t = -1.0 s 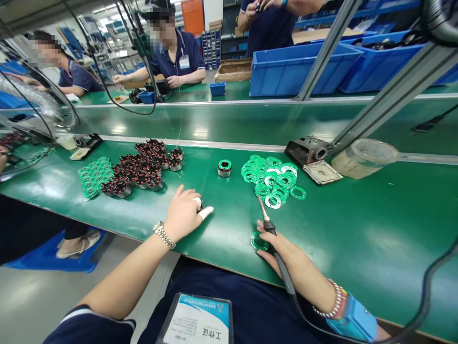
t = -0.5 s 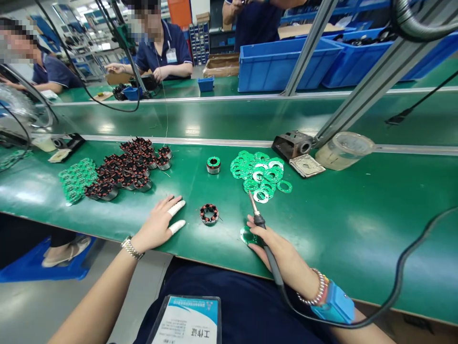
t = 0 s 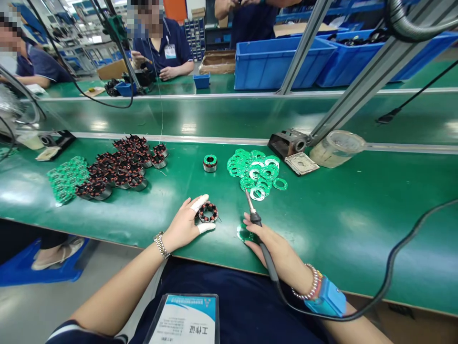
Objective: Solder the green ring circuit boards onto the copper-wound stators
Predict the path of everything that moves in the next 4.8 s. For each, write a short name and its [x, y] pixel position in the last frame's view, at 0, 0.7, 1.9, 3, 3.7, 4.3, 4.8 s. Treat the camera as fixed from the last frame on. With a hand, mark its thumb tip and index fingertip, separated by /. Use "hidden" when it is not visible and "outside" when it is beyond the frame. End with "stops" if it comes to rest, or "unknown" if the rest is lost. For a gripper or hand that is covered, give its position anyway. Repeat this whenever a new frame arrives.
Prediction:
copper-wound stator: [208, 213] [226, 239] [221, 233] [221, 233] [222, 233] [235, 233] [234, 233]
green ring circuit board: [245, 233] [244, 233] [245, 232] [245, 232] [245, 232] [263, 235] [260, 227]
soldering iron: [263, 243] [270, 248] [307, 264] [304, 267] [307, 260] [298, 245] [289, 244]
left hand: [213, 224]/[210, 194] [231, 251]/[233, 219] [221, 241]/[230, 223] [222, 240]/[231, 222] [222, 240]/[230, 223] [237, 245]/[236, 219] [242, 247]/[236, 221]
right hand: [251, 239]/[244, 228] [251, 235]/[250, 227] [275, 248]/[266, 244] [276, 253]/[268, 246] [285, 248]/[278, 238] [267, 232]/[274, 219] [260, 228]/[264, 214]

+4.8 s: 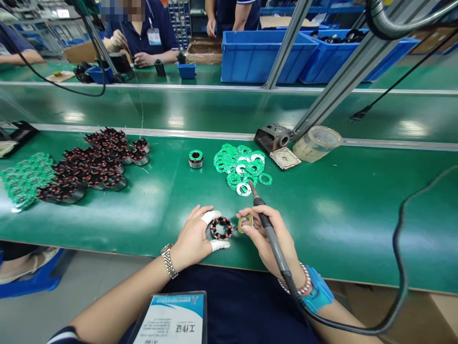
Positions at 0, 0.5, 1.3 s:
green ring circuit board: [245, 223] [225, 229] [224, 227]
soldering iron: [273, 238] [244, 236] [241, 238]
right hand: [244, 224]/[249, 210] [216, 238]/[222, 213] [218, 231]/[220, 215]

